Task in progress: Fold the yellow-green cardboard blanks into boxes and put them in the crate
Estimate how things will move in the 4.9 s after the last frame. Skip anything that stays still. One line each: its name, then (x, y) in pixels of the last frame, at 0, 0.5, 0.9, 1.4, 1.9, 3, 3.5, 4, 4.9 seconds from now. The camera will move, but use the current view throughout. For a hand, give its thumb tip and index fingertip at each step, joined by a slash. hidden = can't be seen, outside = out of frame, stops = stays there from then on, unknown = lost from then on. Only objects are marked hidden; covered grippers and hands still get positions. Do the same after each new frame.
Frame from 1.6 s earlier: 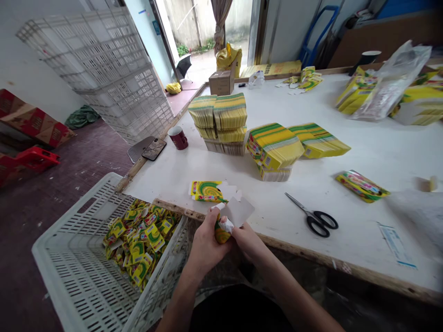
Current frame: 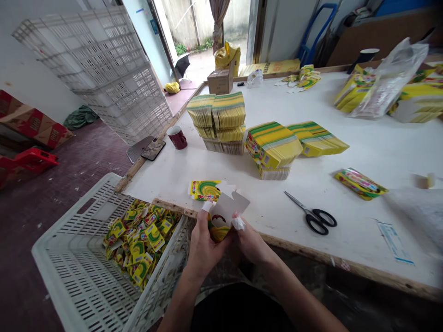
yellow-green cardboard box: (221, 223) (222, 226) (218, 219) (217, 218) (220, 218) (205, 217) (219, 220) (225, 226) (219, 230)
left hand: (230, 232)/(208, 205) (229, 230)/(213, 206) (216, 221)/(209, 207) (218, 221)/(205, 205) (214, 221)/(213, 208) (210, 219)/(196, 204) (226, 225)/(209, 205) (228, 231)/(218, 212) (228, 235)/(220, 219)
right hand: (231, 211)/(210, 211) (223, 216)/(211, 212) (224, 218)/(220, 219) (225, 219)/(222, 216) (224, 216)/(222, 212) (271, 203)/(269, 201) (234, 220)/(225, 213) (232, 216)/(215, 217) (224, 233)/(208, 220)

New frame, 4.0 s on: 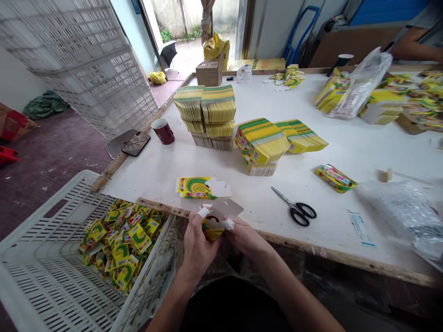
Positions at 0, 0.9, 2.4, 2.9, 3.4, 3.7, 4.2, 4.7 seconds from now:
left hand: (217, 228)/(207, 210) (218, 232)/(209, 216) (206, 235)/(210, 213) (208, 235)/(211, 215) (207, 233)/(210, 214) (210, 235)/(212, 213) stops
right hand: (222, 215)/(205, 216) (214, 232)/(197, 219) (214, 238)/(201, 226) (212, 239)/(204, 232) (212, 238)/(204, 233) (210, 237)/(208, 236) stops

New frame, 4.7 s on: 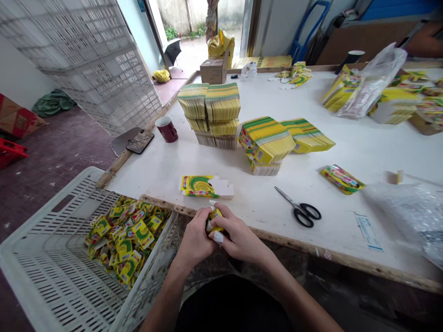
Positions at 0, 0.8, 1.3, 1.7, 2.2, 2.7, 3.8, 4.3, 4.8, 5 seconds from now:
yellow-green cardboard box: (199, 185) (199, 185) (199, 185) (199, 185) (199, 185) (199, 185) (199, 185) (200, 187) (198, 184) (176, 209)
left hand: (213, 233)/(216, 211) (216, 234)/(217, 212) (216, 235)/(216, 212) (216, 234)/(213, 211) (217, 235)/(210, 214) (220, 236)/(211, 214) (161, 212)/(136, 206) (183, 208)/(180, 201) (186, 206)/(182, 197) (151, 206)/(176, 195)
right hand: (215, 236)/(211, 235) (213, 232)/(211, 231) (212, 234)/(212, 231) (212, 234)/(211, 231) (215, 239)/(217, 227) (216, 244)/(215, 217) (217, 190)/(207, 181) (218, 197)/(207, 184) (208, 198)/(210, 181) (186, 224)/(187, 203)

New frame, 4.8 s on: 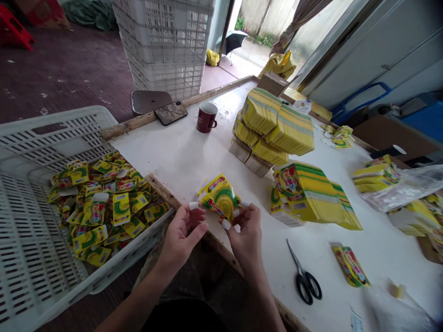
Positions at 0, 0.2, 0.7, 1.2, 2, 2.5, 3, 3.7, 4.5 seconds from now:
yellow-green cardboard box: (219, 197) (191, 218) (204, 223) (206, 234) (212, 240) (219, 246) (215, 228) (209, 238) (143, 212)
left hand: (205, 223)/(201, 207) (175, 211)/(202, 206) (197, 219)/(197, 212) (217, 250)/(212, 216) (222, 253)/(207, 220) (213, 254)/(218, 238) (208, 238)/(208, 216) (205, 248)/(210, 223) (166, 225)/(170, 202)
right hand: (225, 220)/(238, 204) (197, 246)/(208, 220) (220, 234)/(217, 228) (221, 239)/(210, 238) (241, 241)/(210, 227) (215, 239)/(210, 227) (225, 233)/(225, 215) (222, 247)/(220, 223) (226, 224)/(231, 206)

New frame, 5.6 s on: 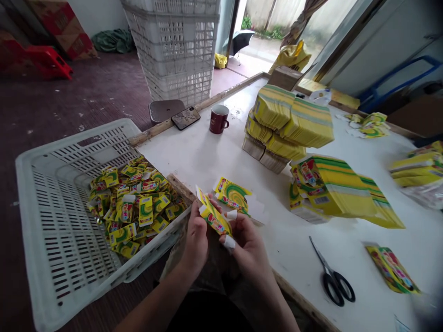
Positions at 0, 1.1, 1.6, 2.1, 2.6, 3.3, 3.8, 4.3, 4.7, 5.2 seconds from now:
yellow-green cardboard box: (214, 217) (233, 235) (231, 232) (235, 240) (225, 232) (146, 201) (147, 216) stops
yellow-green cardboard box: (233, 195) (233, 195) (233, 195) (233, 195) (233, 195) (233, 195) (231, 200) (223, 221) (226, 233) (224, 220)
left hand: (205, 209)/(214, 205) (239, 251)/(228, 213) (241, 248)/(228, 210) (234, 251)/(236, 225) (226, 246)/(226, 220) (155, 216)/(183, 195) (200, 220)/(210, 200) (211, 218)/(217, 210) (221, 246)/(211, 197) (229, 235)/(216, 208)
right hand: (220, 236)/(224, 220) (258, 234)/(256, 226) (266, 238)/(239, 219) (233, 243)/(230, 221) (232, 245)/(231, 221) (250, 214)/(254, 196) (238, 222)/(249, 204) (228, 236)/(232, 221) (255, 237)/(239, 234) (228, 265)/(230, 244)

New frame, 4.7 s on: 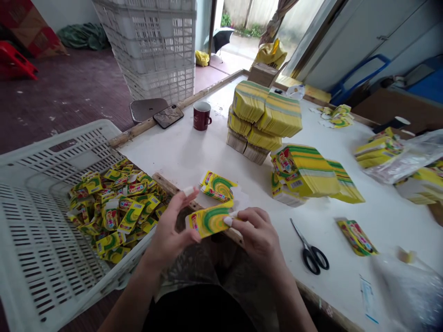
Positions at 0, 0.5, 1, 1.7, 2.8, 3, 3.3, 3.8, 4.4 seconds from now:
yellow-green cardboard box: (210, 220) (209, 210) (216, 225) (213, 222) (217, 215) (221, 219) (222, 227) (221, 223) (214, 224)
left hand: (204, 232)/(195, 189) (216, 225)/(203, 201) (230, 240)/(211, 202) (218, 224)/(228, 213) (212, 222)/(209, 199) (217, 229)/(218, 204) (215, 233)/(221, 216) (216, 234)/(218, 208) (213, 237)/(215, 211)
right hand: (238, 223)/(223, 221) (215, 251)/(214, 231) (226, 216)/(212, 217) (226, 227)/(224, 222) (230, 227)/(224, 224) (228, 226)/(228, 224) (226, 225)/(222, 218) (223, 231)/(223, 205) (223, 237)/(214, 226)

